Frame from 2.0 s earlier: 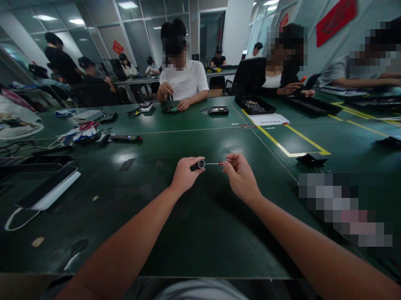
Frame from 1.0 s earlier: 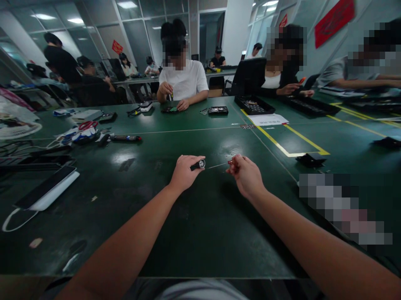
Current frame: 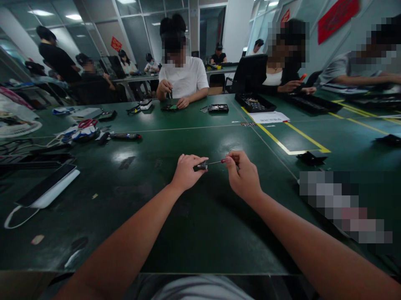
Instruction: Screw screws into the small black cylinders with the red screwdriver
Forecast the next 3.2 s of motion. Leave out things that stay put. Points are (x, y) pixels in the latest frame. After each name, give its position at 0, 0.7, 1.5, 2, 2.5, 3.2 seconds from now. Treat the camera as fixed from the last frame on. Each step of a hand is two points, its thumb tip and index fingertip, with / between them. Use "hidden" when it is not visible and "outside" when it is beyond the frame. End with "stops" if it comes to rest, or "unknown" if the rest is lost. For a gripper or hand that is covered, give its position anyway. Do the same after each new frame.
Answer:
red screwdriver: (222, 162) (222, 162) (224, 160) (227, 155) (223, 158) (223, 158)
left hand: (205, 169)/(208, 159) (206, 170)/(208, 160) (206, 170)/(208, 160) (202, 164)/(202, 154) (206, 162)/(202, 160) (207, 176)/(207, 175)
right hand: (227, 158)/(226, 159) (228, 158)/(226, 160) (229, 156)/(229, 158) (232, 153)/(229, 151) (219, 162)/(221, 149) (220, 161)/(221, 151)

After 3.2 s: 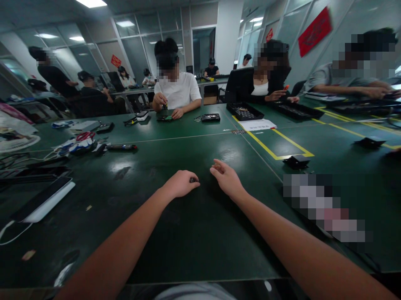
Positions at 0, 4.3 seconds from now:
right hand: (210, 169)/(212, 159) (206, 176)/(203, 168)

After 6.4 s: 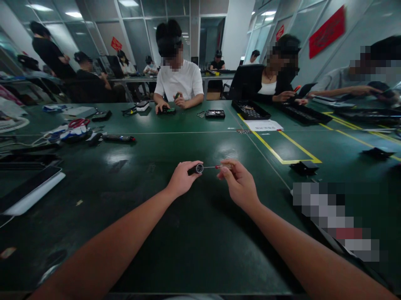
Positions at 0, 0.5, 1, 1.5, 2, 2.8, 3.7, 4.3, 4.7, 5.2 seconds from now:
red screwdriver: (217, 167) (218, 172) (218, 173) (217, 173) (217, 175) (216, 174) (218, 176) (218, 171) (224, 171) (222, 169)
right hand: (222, 169)/(220, 163) (224, 168)/(216, 168) (222, 169)/(215, 165) (222, 169)/(215, 165) (222, 168)/(216, 165) (218, 172)/(218, 164) (223, 167)/(218, 171) (222, 168)/(220, 167) (231, 159)/(227, 168) (228, 163)/(225, 166)

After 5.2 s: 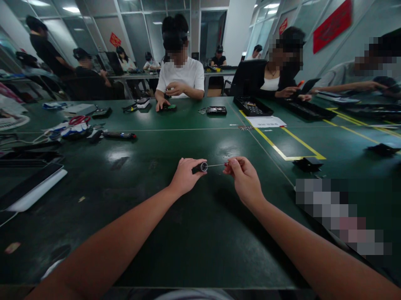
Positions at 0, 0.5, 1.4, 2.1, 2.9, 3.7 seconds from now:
red screwdriver: (224, 165) (223, 167) (226, 168) (232, 161) (229, 163) (228, 164)
small black cylinder with silver rim: (200, 167) (201, 168) (202, 170) (202, 168) (213, 183) (166, 170)
left hand: (205, 172)/(207, 161) (205, 172)/(207, 163) (203, 171)/(208, 164) (205, 171)/(207, 162) (217, 188)/(215, 182) (171, 160)/(173, 167)
right hand: (231, 159)/(227, 162) (234, 158)/(224, 164) (235, 156)/(230, 162) (241, 154)/(237, 159) (238, 155)/(233, 160) (235, 155)/(230, 161)

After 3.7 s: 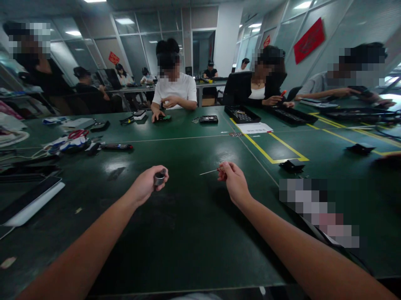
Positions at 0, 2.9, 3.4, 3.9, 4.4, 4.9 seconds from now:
red screwdriver: (217, 170) (214, 173) (214, 173) (213, 172) (213, 178) (210, 171)
small black cylinder with silver rim: (159, 178) hidden hidden hidden (185, 168) (188, 173)
right hand: (223, 162)/(219, 167) (219, 163)/(216, 170) (219, 164)/(216, 170) (217, 163)/(215, 168) (213, 166)/(213, 174) (214, 166)/(211, 167)

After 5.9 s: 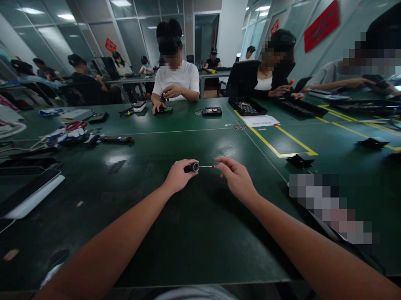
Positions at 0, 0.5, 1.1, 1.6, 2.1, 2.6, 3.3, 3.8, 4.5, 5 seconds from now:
right hand: (218, 164)/(213, 161) (215, 167)/(211, 159) (213, 169)/(210, 162) (213, 170)/(211, 162) (213, 169)/(211, 162) (214, 168)/(214, 163) (225, 157)/(225, 162) (220, 161)/(219, 163) stops

